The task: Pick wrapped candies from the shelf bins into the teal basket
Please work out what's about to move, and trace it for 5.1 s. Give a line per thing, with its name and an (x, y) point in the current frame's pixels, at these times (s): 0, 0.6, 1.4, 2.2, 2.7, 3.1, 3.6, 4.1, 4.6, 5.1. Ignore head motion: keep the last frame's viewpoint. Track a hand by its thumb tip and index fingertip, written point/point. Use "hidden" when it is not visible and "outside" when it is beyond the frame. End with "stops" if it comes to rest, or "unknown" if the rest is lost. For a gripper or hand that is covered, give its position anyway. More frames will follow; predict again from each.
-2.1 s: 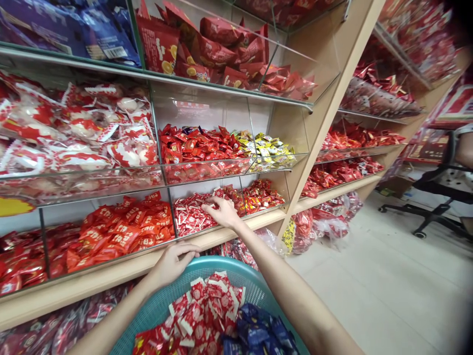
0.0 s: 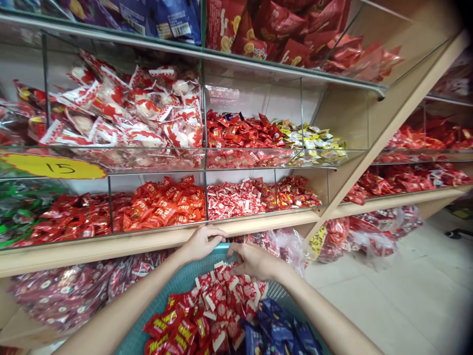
red and white wrapped candy: hidden hidden (239, 215) (216, 269) hidden hidden hidden hidden hidden hidden
red and white wrapped candy: hidden hidden hidden hidden hidden hidden (248, 203) (236, 221) (227, 269) hidden
right hand: (231, 274)/(229, 261) (243, 221)/(242, 216) (249, 218)/(250, 214) (219, 269)/(225, 269) (217, 260)/(215, 258) (232, 222)/(235, 209) (255, 210)/(254, 204) (246, 223)/(245, 216) (229, 268)/(228, 262) (247, 212)/(246, 204)

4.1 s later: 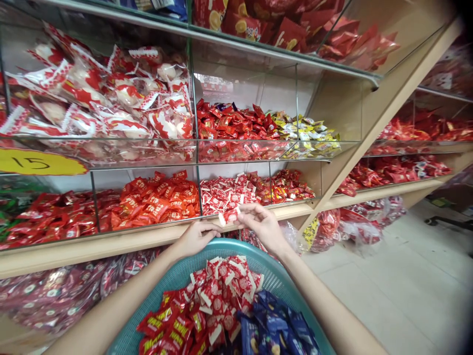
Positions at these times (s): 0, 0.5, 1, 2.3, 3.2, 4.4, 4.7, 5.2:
red and white wrapped candy: (230, 216) (222, 265) hidden hidden hidden hidden hidden hidden
red and white wrapped candy: hidden hidden hidden hidden hidden (232, 216) (218, 246) (215, 274)
right hand: (240, 217)/(239, 211) (224, 263)/(222, 258) (241, 207)/(240, 198) (209, 263)/(192, 270) (242, 210)/(239, 208) (242, 218)/(243, 212) (223, 247)/(220, 235) (219, 277)/(212, 275)

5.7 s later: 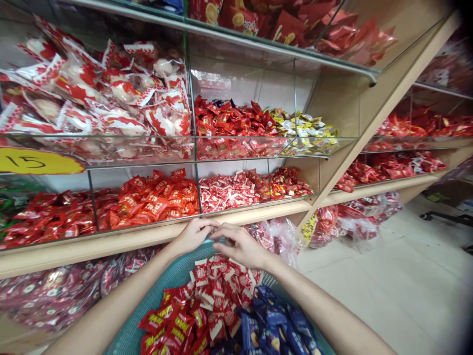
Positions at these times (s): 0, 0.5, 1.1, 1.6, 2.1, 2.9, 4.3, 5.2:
red and white wrapped candy: hidden hidden hidden hidden hidden (233, 194) (246, 267) hidden
right hand: (216, 246)/(209, 240) (223, 216)/(223, 210) (231, 222)/(229, 203) (231, 241)/(228, 245) (226, 238)/(231, 249) (237, 187)/(229, 199) (248, 273)/(245, 265) (222, 213)/(222, 208)

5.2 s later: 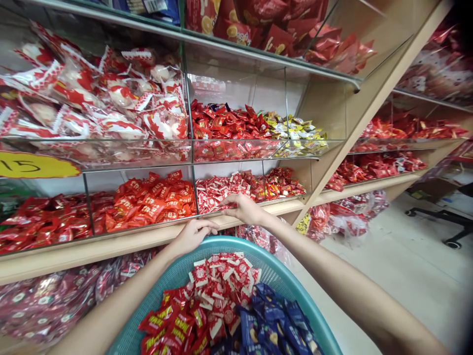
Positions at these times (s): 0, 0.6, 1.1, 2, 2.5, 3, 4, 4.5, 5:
red and white wrapped candy: hidden (226, 216) (228, 253) hidden hidden hidden hidden hidden hidden
red and white wrapped candy: hidden hidden hidden hidden hidden hidden (230, 244) (233, 270) hidden
right hand: (219, 213)/(219, 209) (228, 223)/(226, 211) (230, 259)/(224, 250) (220, 262)/(213, 261) (226, 201)/(221, 198) (213, 205)/(208, 200) (230, 246)/(227, 240) (234, 275)/(236, 268) (234, 267)/(237, 262)

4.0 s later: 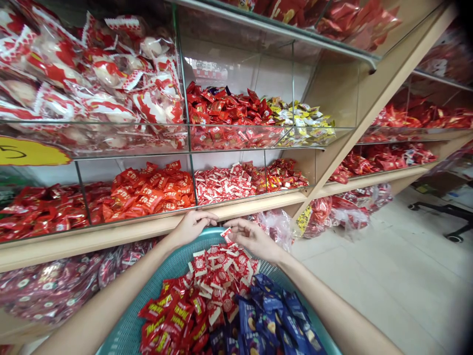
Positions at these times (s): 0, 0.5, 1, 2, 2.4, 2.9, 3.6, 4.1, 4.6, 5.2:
red and white wrapped candy: (228, 236) (232, 260) hidden hidden hidden hidden hidden hidden hidden hidden
red and white wrapped candy: hidden hidden hidden hidden (238, 182) (231, 235) hidden hidden hidden hidden
red and white wrapped candy: hidden hidden hidden hidden hidden hidden hidden hidden (229, 180) (214, 241)
right hand: (229, 238)/(226, 231) (232, 266)/(235, 259) (232, 258)/(236, 253) (242, 192)/(243, 193) (238, 181)/(243, 185) (233, 227)/(235, 229) (231, 240)/(233, 244) (222, 187)/(220, 186) (226, 178)/(227, 185) (218, 232)/(218, 234)

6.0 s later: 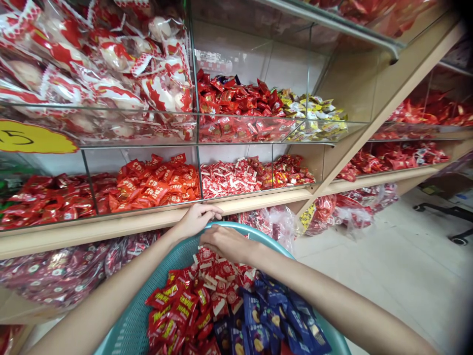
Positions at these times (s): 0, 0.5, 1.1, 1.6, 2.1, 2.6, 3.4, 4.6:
red and white wrapped candy: hidden hidden hidden hidden hidden (231, 206) (228, 245) hidden
right hand: (206, 244)/(205, 250) (208, 245)/(207, 249) (208, 248)/(205, 250) (222, 199)/(217, 201) (225, 177)/(224, 182) (240, 202)/(241, 206) (228, 237)/(224, 241) (229, 179)/(238, 188)

